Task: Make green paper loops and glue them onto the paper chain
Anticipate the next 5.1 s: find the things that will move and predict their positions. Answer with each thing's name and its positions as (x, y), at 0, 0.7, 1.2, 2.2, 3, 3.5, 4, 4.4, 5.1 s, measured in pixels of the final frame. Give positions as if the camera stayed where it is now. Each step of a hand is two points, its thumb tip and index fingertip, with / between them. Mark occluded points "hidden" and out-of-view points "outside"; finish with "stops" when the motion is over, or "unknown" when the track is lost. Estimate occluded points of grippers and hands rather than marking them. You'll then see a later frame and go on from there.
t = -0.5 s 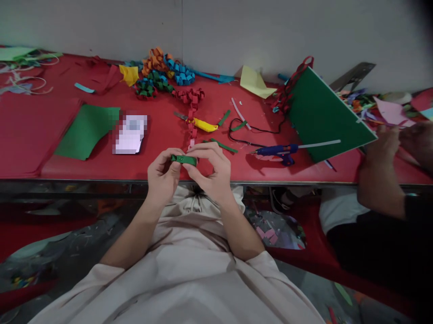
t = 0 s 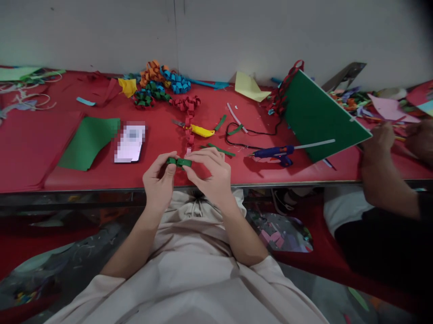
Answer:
green paper strip: (180, 162) (189, 164) (192, 161) (193, 167) (197, 168) (199, 169) (196, 163) stops
left hand: (174, 164)/(175, 154) (186, 167)/(181, 149) (189, 167)/(185, 158) (195, 171)/(197, 162) (196, 173)/(200, 162) (202, 177)/(201, 162) (196, 171)/(193, 166) (191, 171)/(191, 170) (193, 172)/(192, 172)
right hand: (186, 164)/(184, 162) (190, 166)/(185, 158) (196, 166)/(196, 165) (192, 172)/(194, 173) (197, 176)/(197, 177) (207, 173)/(200, 169) (200, 168)/(198, 169) stops

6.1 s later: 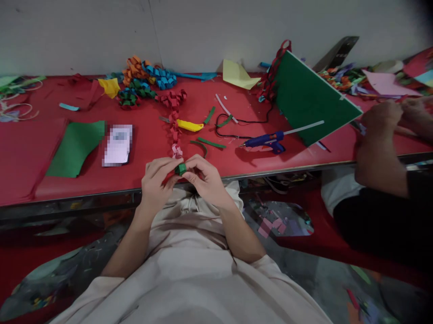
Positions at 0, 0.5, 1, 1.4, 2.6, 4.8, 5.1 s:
red and pink paper chain: (175, 129) (172, 126) (170, 100) (177, 124) (176, 130) (177, 129) (173, 132)
blue hot glue gun: (265, 141) (265, 141) (265, 141) (265, 141) (265, 141) (263, 142) (260, 156)
green paper strip: (181, 169) (183, 166) (182, 108) (171, 163) (177, 165) (177, 166) (176, 169)
green paper strip: (200, 145) (200, 145) (200, 145) (198, 151) (187, 165) (166, 163) (167, 167)
left hand: (183, 176)/(182, 161) (174, 161)/(181, 151) (171, 106)/(173, 99) (162, 161)/(178, 141) (174, 170)/(182, 156) (166, 162)/(168, 160) (171, 170)/(172, 165)
right hand: (181, 174)/(183, 174) (180, 175)/(192, 177) (194, 115)/(195, 120) (214, 160)/(207, 158) (205, 174)/(195, 171) (258, 151)/(263, 147) (244, 167)/(248, 164)

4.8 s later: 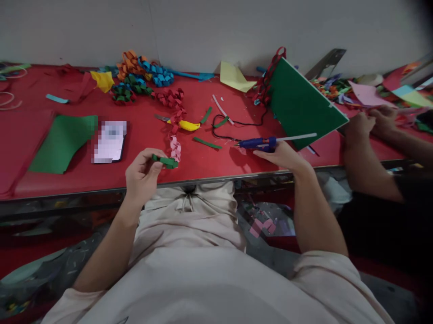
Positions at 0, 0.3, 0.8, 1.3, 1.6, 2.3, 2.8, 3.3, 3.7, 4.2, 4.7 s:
red and pink paper chain: (176, 126) (172, 129) (169, 133) (171, 134) (171, 134) (172, 133) stops
blue hot glue gun: (259, 144) (257, 158) (215, 181) (218, 181) (219, 181) (219, 182) (249, 161) (256, 148) stops
green paper strip: (163, 160) (164, 164) (167, 168) (168, 168) (168, 168) (170, 168) (167, 163) stops
left hand: (162, 159)/(164, 158) (168, 167)/(168, 163) (172, 174)/(172, 166) (173, 174)/(172, 166) (173, 174)/(172, 166) (175, 175)/(173, 166) (172, 167)/(170, 162) (168, 164)/(167, 159) (168, 169)/(167, 164) (163, 169)/(162, 164) (163, 168)/(159, 161)
right hand: (254, 153)/(258, 149) (240, 168)/(244, 165) (204, 193)/(217, 186) (206, 192)/(221, 186) (206, 191)/(220, 186) (205, 192)/(221, 186) (235, 171)/(246, 165) (268, 162)/(275, 148) (187, 177)/(189, 164) (169, 170)/(169, 164) (171, 166)/(172, 165)

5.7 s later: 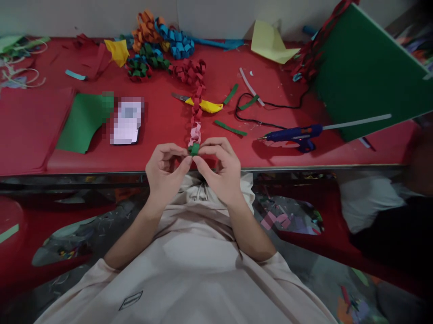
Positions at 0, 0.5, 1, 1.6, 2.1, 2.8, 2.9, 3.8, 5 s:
red and pink paper chain: (197, 112) (199, 110) (199, 110) (199, 111) (199, 111) (197, 111) (196, 110) (185, 33) (171, 96)
green paper strip: hidden hidden hidden hidden hidden (198, 160) (198, 162) (184, 62) hidden
green paper strip: (194, 149) (195, 155) (202, 159) (203, 160) (201, 160) (206, 158) (207, 162) (191, 72) (191, 148)
green paper strip: (230, 129) (230, 129) (230, 129) (230, 129) (230, 129) (230, 129) (230, 129) hidden (219, 136)
left hand: (194, 156)/(182, 149) (198, 163)/(197, 147) (200, 164)/(203, 151) (200, 164)/(203, 154) (202, 166)/(203, 154) (201, 163)/(201, 152) (201, 164)/(203, 146) unknown
right hand: (198, 156)/(198, 155) (198, 159)/(198, 160) (197, 164)/(206, 169) (193, 168)/(206, 170) (198, 168)/(205, 171) (198, 166)/(209, 171) (199, 171)/(209, 175) (181, 93)/(196, 102) (221, 146)/(223, 141)

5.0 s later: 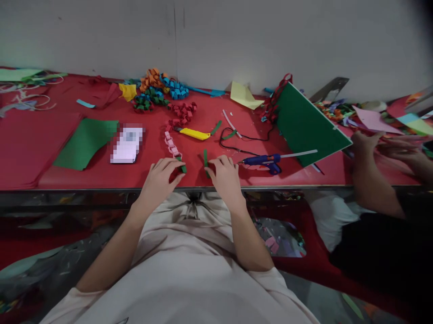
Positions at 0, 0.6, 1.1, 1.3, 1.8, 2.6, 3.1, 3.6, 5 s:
red and pink paper chain: (169, 129) (168, 133) (170, 135) (170, 135) (171, 135) (173, 138) (174, 137) stops
blue hot glue gun: (262, 161) (262, 161) (262, 161) (262, 161) (262, 161) (262, 161) (262, 161) (262, 161) (221, 174)
green paper strip: hidden hidden hidden (175, 164) (179, 167) (185, 172) (183, 171) (181, 171) (189, 174)
green paper strip: (183, 168) (179, 165) (180, 166) (172, 161) (178, 163) (183, 168) (179, 171) (177, 168) (185, 171)
green paper strip: (206, 159) (193, 166) (187, 169) (182, 161) (186, 163) (178, 166) (176, 169) (166, 167) (179, 168)
left hand: (181, 173)/(184, 165) (179, 170)/(180, 161) (175, 165)/(172, 164) (165, 160)/(163, 160) (172, 160)/(167, 160) (180, 170)/(177, 165) (181, 173)/(180, 169) (172, 167)/(173, 164) (185, 171)/(186, 167)
right hand: (208, 167)/(209, 164) (209, 170)/(203, 170) (194, 174)/(195, 167) (206, 186)/(206, 181) (195, 169)/(196, 156) (195, 170)/(184, 157) (189, 177)/(178, 176) (260, 178)/(257, 174) (217, 179)/(227, 181)

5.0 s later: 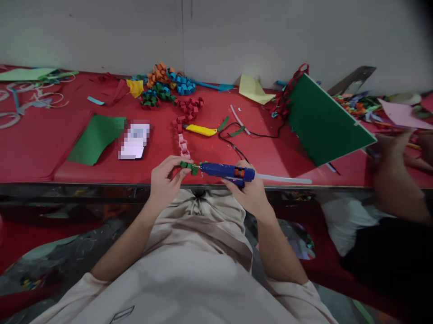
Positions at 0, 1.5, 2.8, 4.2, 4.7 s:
blue hot glue gun: (227, 172) (229, 179) (227, 180) hidden (260, 154)
left hand: (191, 168)/(191, 164) (195, 169)/(195, 166) (198, 174)/(196, 168) (193, 166)/(191, 163) (186, 168)/(187, 164)
right hand: (223, 177)/(233, 179) (224, 187)/(232, 189) (221, 190)/(229, 190) unknown

